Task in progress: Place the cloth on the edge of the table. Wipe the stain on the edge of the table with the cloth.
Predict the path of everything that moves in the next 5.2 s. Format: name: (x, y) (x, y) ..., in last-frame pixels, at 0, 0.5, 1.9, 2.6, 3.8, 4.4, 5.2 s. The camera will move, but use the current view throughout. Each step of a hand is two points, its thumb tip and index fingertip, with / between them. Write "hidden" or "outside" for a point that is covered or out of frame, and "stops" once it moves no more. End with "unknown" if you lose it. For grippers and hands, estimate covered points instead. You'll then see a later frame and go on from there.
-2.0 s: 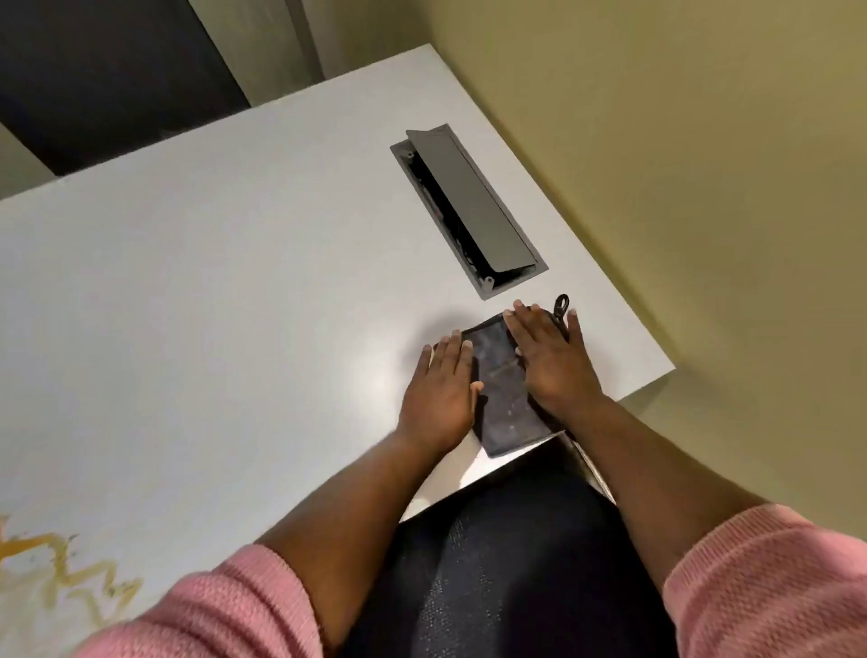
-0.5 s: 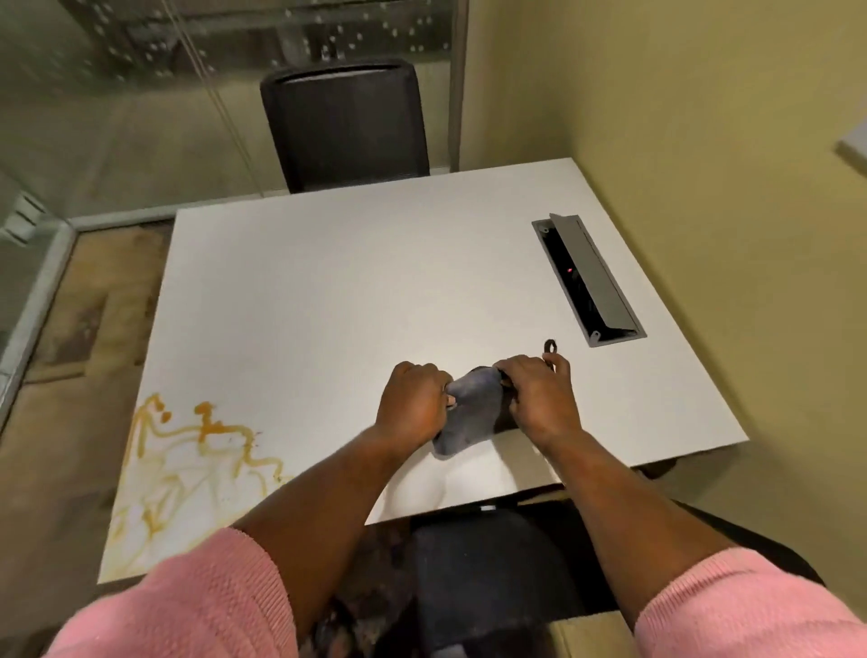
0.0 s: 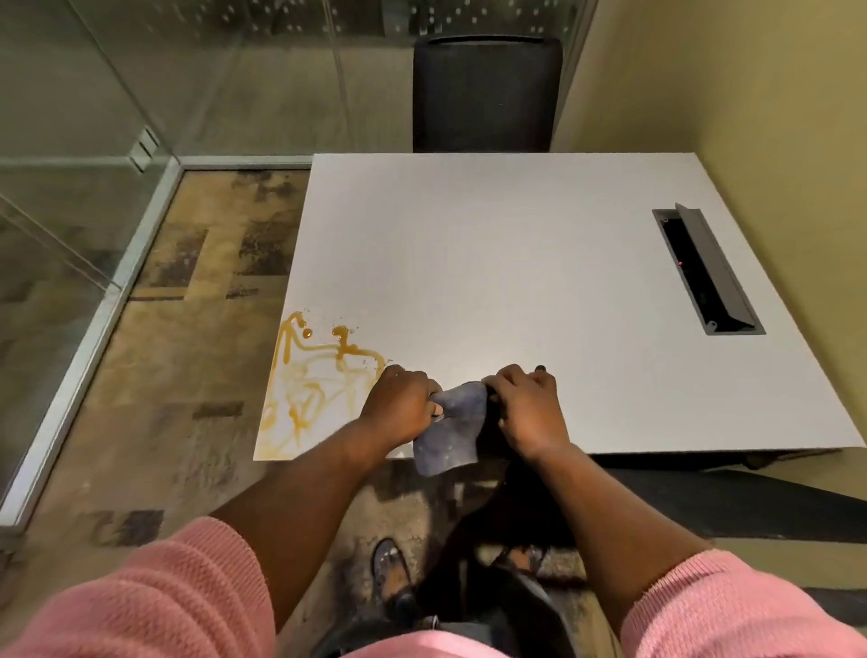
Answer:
dark grey cloth with hanging loop: (461, 421) (403, 413) (397, 411) (363, 409) (346, 361) (347, 363) (349, 343)
left hand: (430, 404)/(433, 411) (367, 397)/(372, 386) (328, 428)/(303, 406) (399, 397)/(367, 372) (379, 344)/(346, 326) (379, 345)/(345, 329) (376, 339)/(374, 314)
right hand: (509, 416)/(486, 388) (433, 391)/(418, 375) (359, 430)/(363, 393) (432, 385)/(433, 361) (410, 353)/(413, 327) stops

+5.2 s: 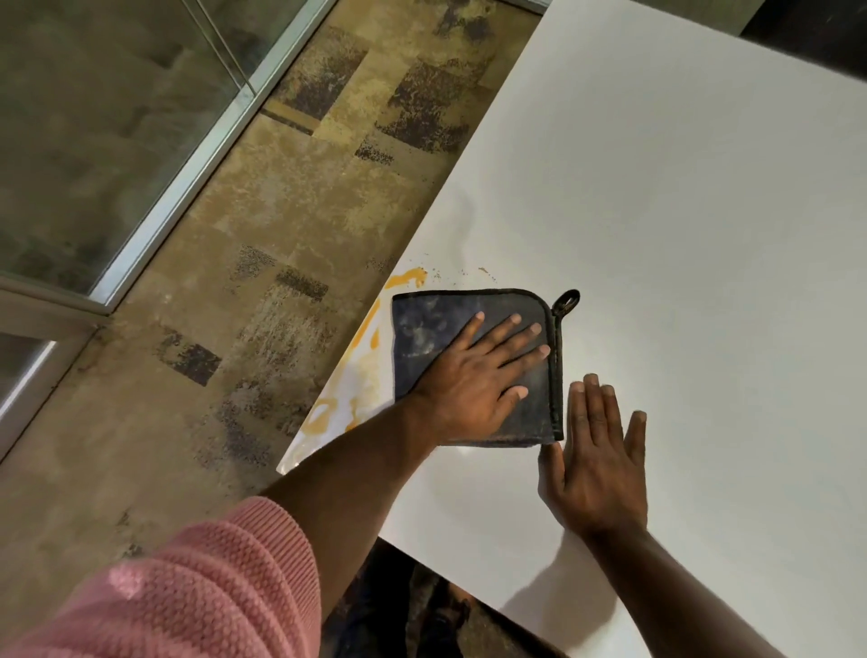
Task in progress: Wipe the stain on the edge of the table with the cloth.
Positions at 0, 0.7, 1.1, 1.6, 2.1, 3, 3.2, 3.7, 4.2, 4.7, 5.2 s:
dark grey cloth with hanging loop: (477, 366) (442, 312) (408, 329) (374, 407) (393, 347) (376, 390) (366, 406) (334, 472) (338, 461) (347, 486) (372, 493)
left hand: (521, 385)/(539, 340) (482, 290)/(465, 250) (440, 299)/(407, 267) (415, 375)/(383, 338) (420, 311)/(394, 277) (385, 331)/(364, 299) (375, 346)/(353, 311) (337, 409)/(316, 374) (335, 406)/(314, 373) (309, 442)/(289, 416) (324, 466)/(288, 453)
right hand: (555, 438)/(587, 387) (553, 435)/(587, 388) (553, 435)/(586, 387) (484, 394)/(506, 343) (475, 382)/(484, 335) (474, 385)/(484, 333) (473, 382)/(484, 333) (463, 390)/(471, 340) (416, 419)/(418, 369) stops

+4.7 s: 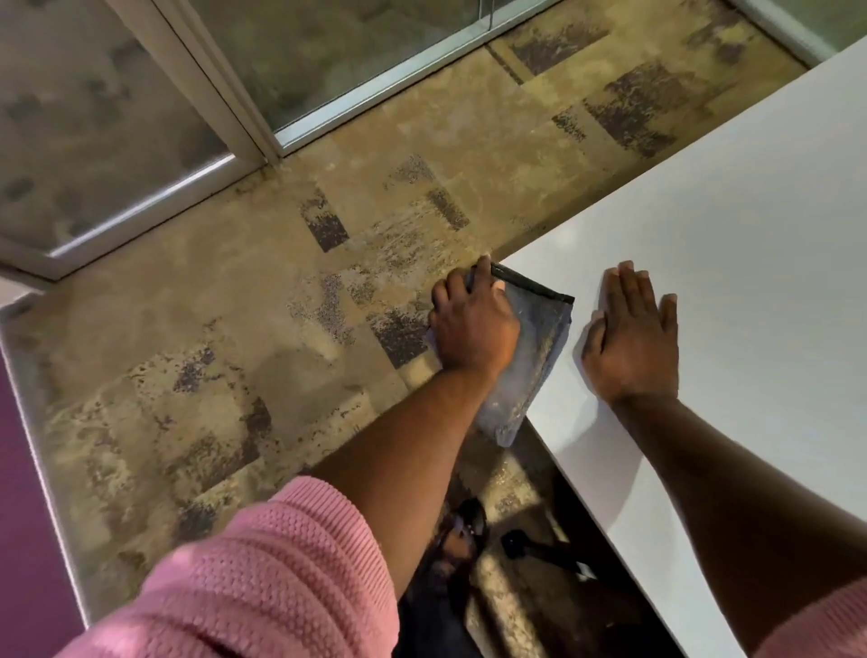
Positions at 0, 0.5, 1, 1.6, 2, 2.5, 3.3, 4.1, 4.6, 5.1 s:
dark grey cloth with hanging loop: (499, 346) (521, 362) (608, 499) (523, 373) (513, 309) (580, 326) (626, 345) (671, 456) (569, 331) (573, 337)
left hand: (492, 286)/(479, 259) (497, 312)/(467, 287) (584, 436)/(543, 403) (502, 314)/(470, 288) (561, 260)/(547, 220) (663, 305)/(665, 254) (629, 245)/(640, 217) (624, 255)/(633, 222) (610, 244)/(630, 210) (537, 304)/(578, 280)
right hand: (604, 318)/(621, 272) (603, 314)/(619, 269) (605, 315)/(623, 272) (605, 316)/(621, 273) (619, 305)/(635, 264) (698, 325)/(740, 285) (574, 313)/(637, 299) (637, 393)/(712, 420) (530, 307)/(584, 284) (576, 393)/(618, 370)

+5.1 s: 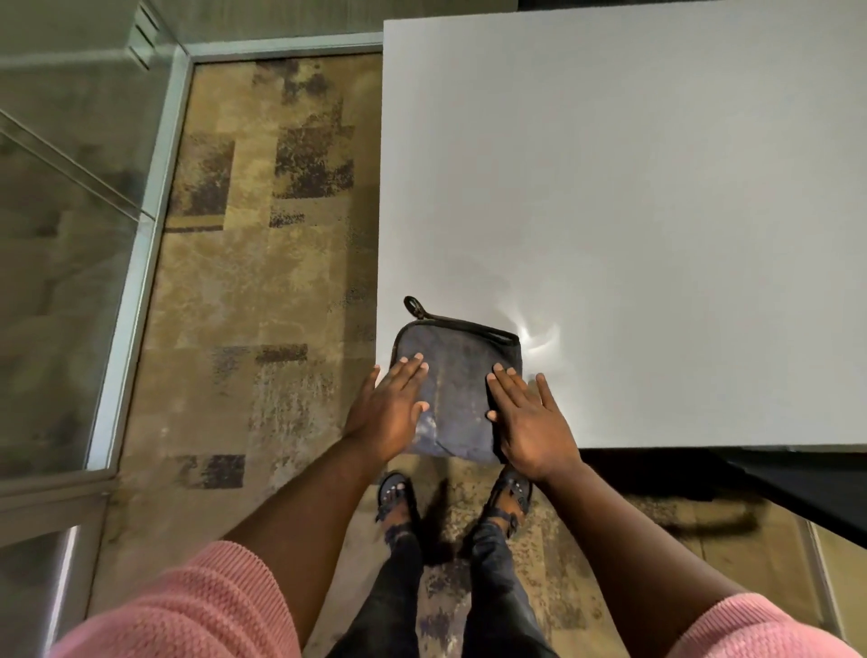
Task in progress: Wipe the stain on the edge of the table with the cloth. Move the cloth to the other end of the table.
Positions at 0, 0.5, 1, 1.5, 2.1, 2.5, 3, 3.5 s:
dark grey cloth with hanging loop: (457, 388) (457, 389) (472, 396) (576, 347) outside outside outside outside
left hand: (421, 397)/(421, 358) (412, 390)/(421, 372) (419, 380)/(427, 376) (524, 293)/(527, 297) outside/(859, 254) outside outside outside
right hand: (493, 413)/(494, 374) (499, 408)/(497, 383) (534, 412)/(519, 391) (672, 397)/(656, 335) outside outside outside outside

